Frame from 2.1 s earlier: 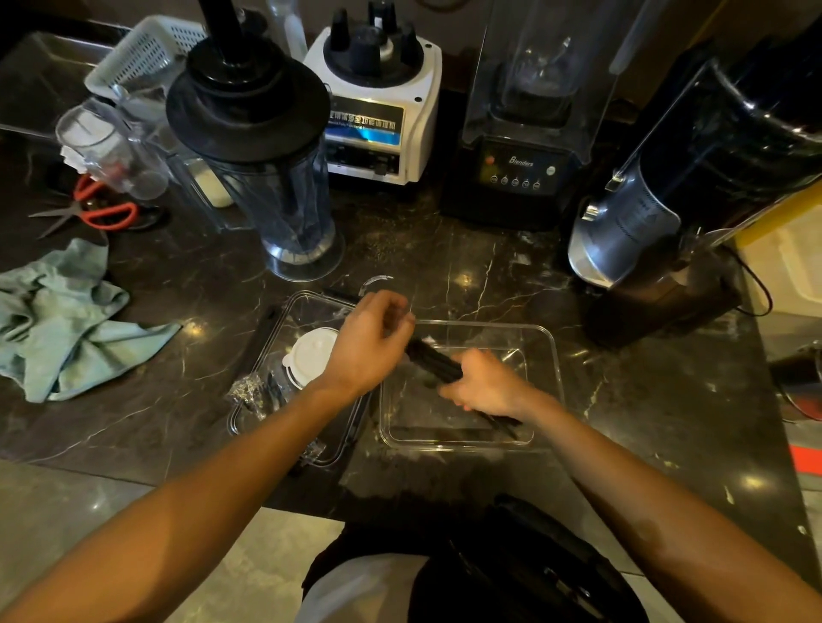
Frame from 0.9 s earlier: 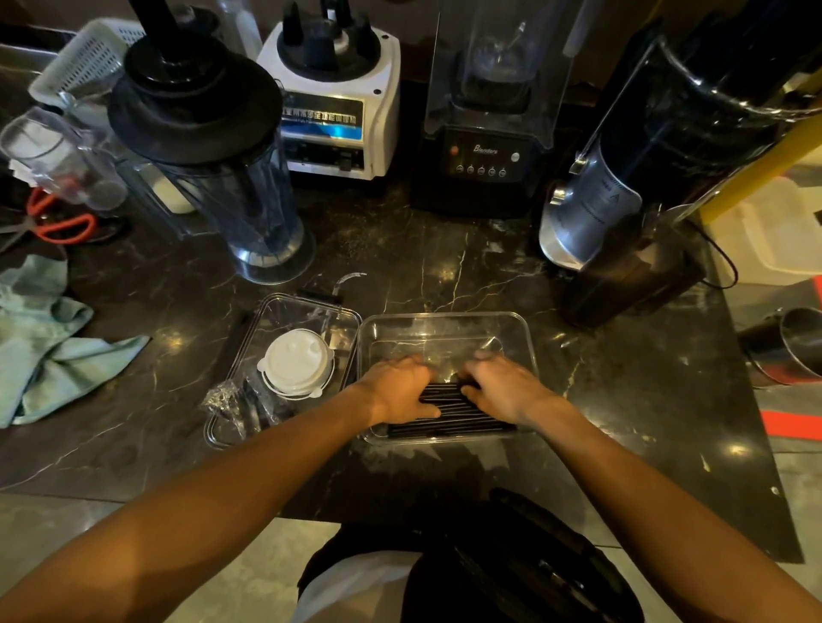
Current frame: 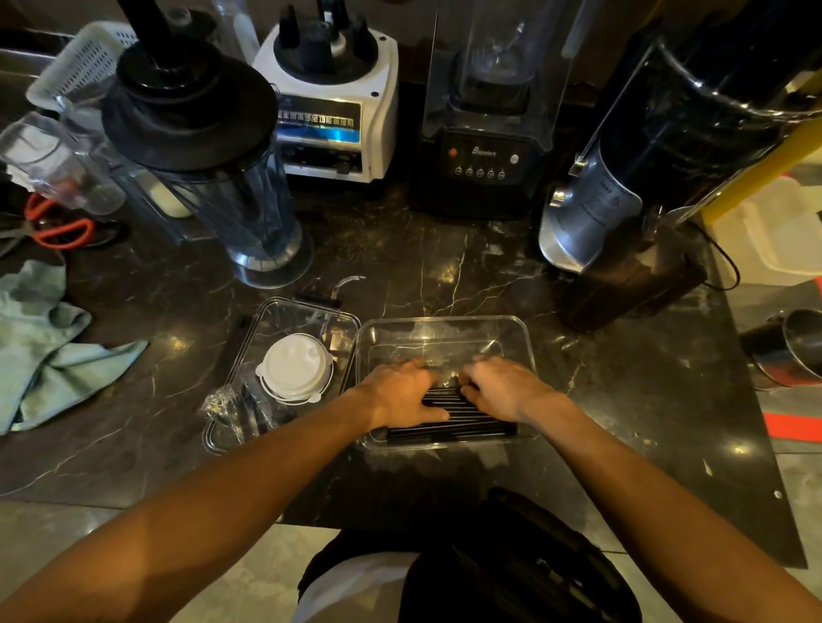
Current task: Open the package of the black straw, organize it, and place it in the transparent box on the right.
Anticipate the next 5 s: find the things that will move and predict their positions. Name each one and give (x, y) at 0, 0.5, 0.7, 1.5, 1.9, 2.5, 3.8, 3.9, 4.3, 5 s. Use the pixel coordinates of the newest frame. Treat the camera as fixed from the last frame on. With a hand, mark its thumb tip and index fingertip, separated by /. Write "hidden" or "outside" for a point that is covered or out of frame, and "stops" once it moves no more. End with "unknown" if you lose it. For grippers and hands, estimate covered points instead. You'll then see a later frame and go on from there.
bunch of plastic-wrapped utensils: (243, 410) (243, 410) (243, 410) (243, 410) (214, 437) (232, 445) (368, 353) (417, 354) (448, 367) (448, 361)
left hand: (445, 416)/(436, 387) (442, 422)/(438, 381) (443, 425)/(440, 379) (301, 352)/(300, 318) (221, 443)/(211, 377) (244, 445)/(258, 394) (367, 373)/(376, 342) (404, 371)/(412, 337) (430, 377)/(434, 352) (435, 365)/(434, 349)
right hand: (462, 391)/(463, 389) (459, 402)/(461, 383) (457, 412)/(460, 388) (343, 327)/(344, 317) (217, 441)/(253, 432) (239, 458)/(269, 414) (384, 369)/(376, 349) (419, 367)/(411, 345) (463, 382)/(461, 353) (469, 374)/(468, 354)

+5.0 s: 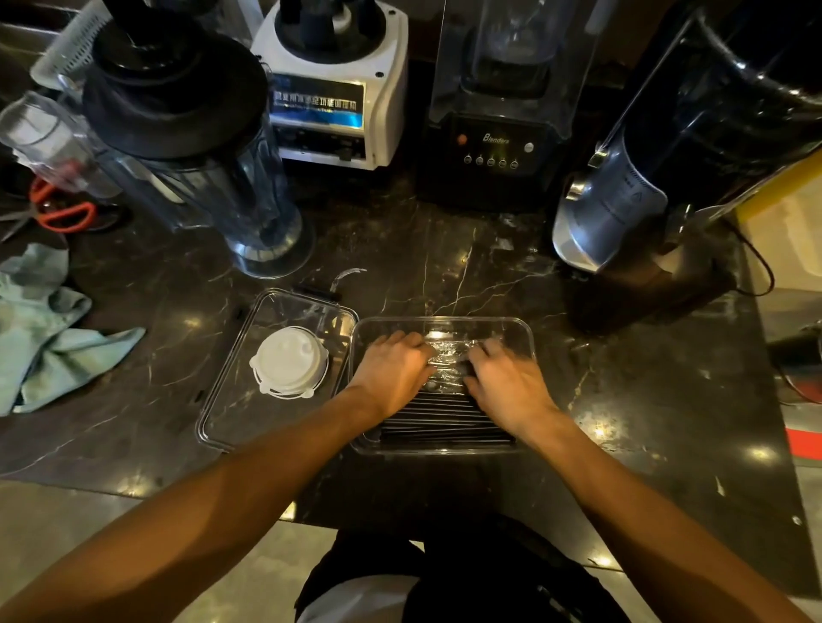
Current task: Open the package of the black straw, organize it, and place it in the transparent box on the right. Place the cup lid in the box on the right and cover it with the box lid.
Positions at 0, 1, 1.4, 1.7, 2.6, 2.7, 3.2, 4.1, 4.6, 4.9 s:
stack of white cup lids: (290, 362) (290, 362) (283, 366) (277, 369) (274, 345) (288, 344) (369, 325) (413, 365) (404, 368) (397, 371)
left hand: (433, 366)/(434, 348) (236, 332)/(234, 325) (252, 371)/(253, 387) (250, 358)/(258, 375) (249, 322)/(268, 335) (261, 320)/(280, 332) (355, 300)/(366, 307) (412, 364)/(384, 339) (388, 357)/(387, 329) (380, 373)/(374, 350)
right hand: (469, 377)/(469, 356) (288, 326)/(292, 311) (281, 345)/(300, 334) (276, 349)/(286, 349) (273, 316)/(280, 329) (284, 315)/(289, 328) (382, 301)/(384, 310) (424, 350)/(424, 350) (411, 348)/(411, 348) (407, 349)/(415, 347)

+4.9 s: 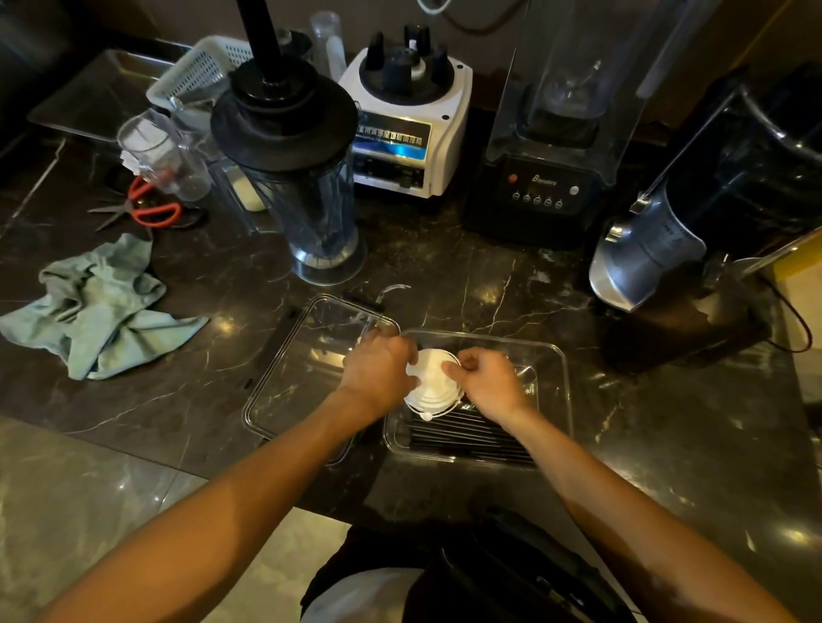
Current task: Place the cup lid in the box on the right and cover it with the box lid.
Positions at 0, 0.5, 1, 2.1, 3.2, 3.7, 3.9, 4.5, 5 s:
clear box lid with black clips: (320, 378) (320, 378) (318, 379) (317, 377) (481, 306) (503, 370) (490, 375) (481, 401) (479, 404)
left hand: (418, 380)/(414, 359) (372, 333)/(362, 325) (293, 350)/(260, 328) (261, 353)/(260, 361) (473, 224)/(477, 241) (414, 366)/(413, 375) (415, 382)/(406, 394) (390, 396)/(384, 404) (380, 401)/(383, 409)
right hand: (444, 362)/(450, 362) (465, 325)/(459, 340) (317, 345)/(330, 321) (297, 389)/(312, 337) (592, 331)/(567, 334) (600, 370)/(576, 388) (583, 378)/(565, 396) (584, 392)/(562, 411) (579, 393)/(576, 425)

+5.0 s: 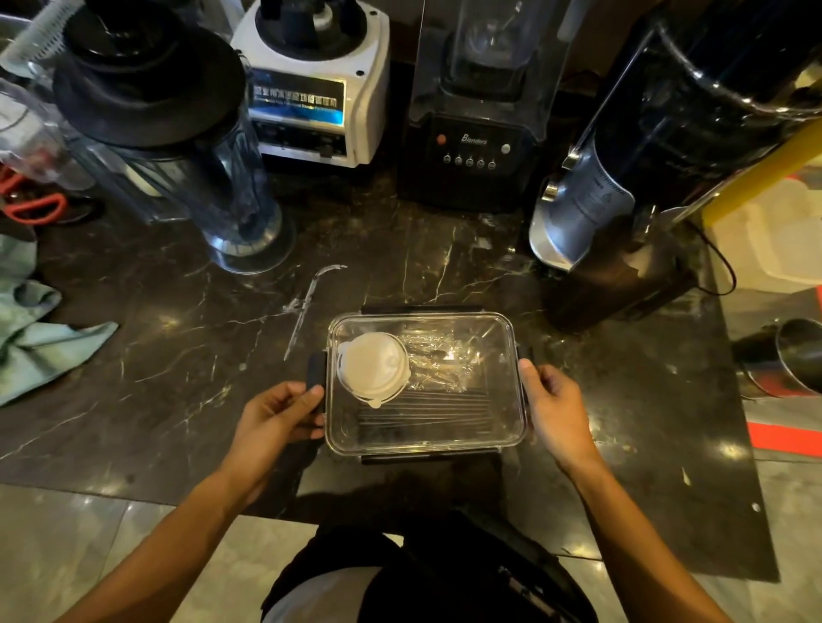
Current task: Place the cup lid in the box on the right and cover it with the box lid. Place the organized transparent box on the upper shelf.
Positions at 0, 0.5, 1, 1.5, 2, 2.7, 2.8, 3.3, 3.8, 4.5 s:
bunch of black straws: (425, 412) (425, 412) (425, 412) (425, 412) (425, 412) (425, 412) (425, 412) (425, 412) (434, 386) (474, 296)
bunch of plastic-wrapped utensils: (443, 362) (443, 362) (443, 362) (443, 362) (443, 362) (443, 362) (443, 362) (443, 362) (459, 344) (523, 236)
stack of white cup lids: (374, 366) (374, 366) (374, 366) (374, 366) (374, 366) (374, 366) (374, 366) (374, 366) (392, 332) (420, 212)
clear box lid with black clips: (425, 383) (421, 378) (424, 372) (432, 358) (437, 351) (437, 351) (437, 351) (436, 351) (438, 346) (495, 218)
clear rectangular box: (425, 388) (425, 388) (425, 388) (425, 388) (425, 388) (425, 388) (425, 388) (436, 356) (437, 354) (489, 242)
left hand: (316, 395)/(324, 402) (317, 388)/(318, 396) (319, 376)/(318, 365) (352, 343)/(354, 341) (418, 398)/(392, 299) (423, 429)/(426, 352) (423, 429)/(424, 354) (383, 359)/(348, 306) (375, 350)/(364, 345) (390, 217)/(393, 218)
right hand: (521, 361)/(521, 393) (514, 356)/(525, 392) (520, 357)/(531, 363) (524, 353)/(516, 376) (478, 307)/(485, 286) (457, 296)/(466, 291) (455, 296)/(466, 293) (511, 339)/(535, 322) (505, 383)/(503, 366) (617, 264)/(606, 243)

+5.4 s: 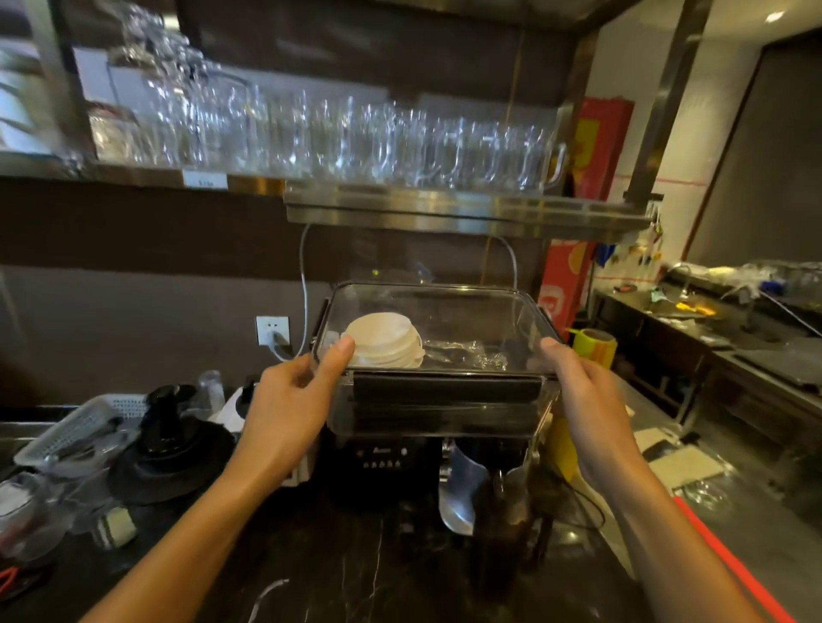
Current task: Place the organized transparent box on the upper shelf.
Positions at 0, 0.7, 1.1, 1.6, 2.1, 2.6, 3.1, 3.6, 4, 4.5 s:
bunch of black straws: (443, 419) (522, 246) (522, 172) (513, 177) (506, 180) (509, 181) (523, 181) stops
bunch of plastic-wrapped utensils: (462, 356) (524, 221) hidden hidden hidden hidden hidden hidden hidden hidden
stack of white cup lids: (383, 344) (437, 194) (462, 136) (468, 149) (464, 155) (465, 156) (474, 155) (481, 158) stops
clear box lid with black clips: (437, 331) (515, 146) (514, 94) (510, 120) (503, 129) (506, 129) (522, 129) (526, 134) stops
clear rectangular box: (438, 366) (525, 186) (521, 129) (512, 146) (504, 152) (506, 153) (522, 152) (527, 156) stops
left hand: (346, 337)/(359, 378) (454, 193)/(408, 182) (473, 113)/(418, 130) (469, 130)/(422, 131) (463, 139)/(421, 138) (462, 146)/(423, 140) (474, 149)/(438, 141) (479, 160)/(445, 144) stops
right hand: (544, 338)/(522, 367) (677, 126)/(604, 177) (626, 88)/(584, 136) (578, 128)/(575, 146) (565, 138)/(557, 155) (562, 151)/(560, 153) (582, 154)/(577, 154) (583, 153)/(578, 159) (583, 164)/(584, 163) (581, 169)/(582, 169)

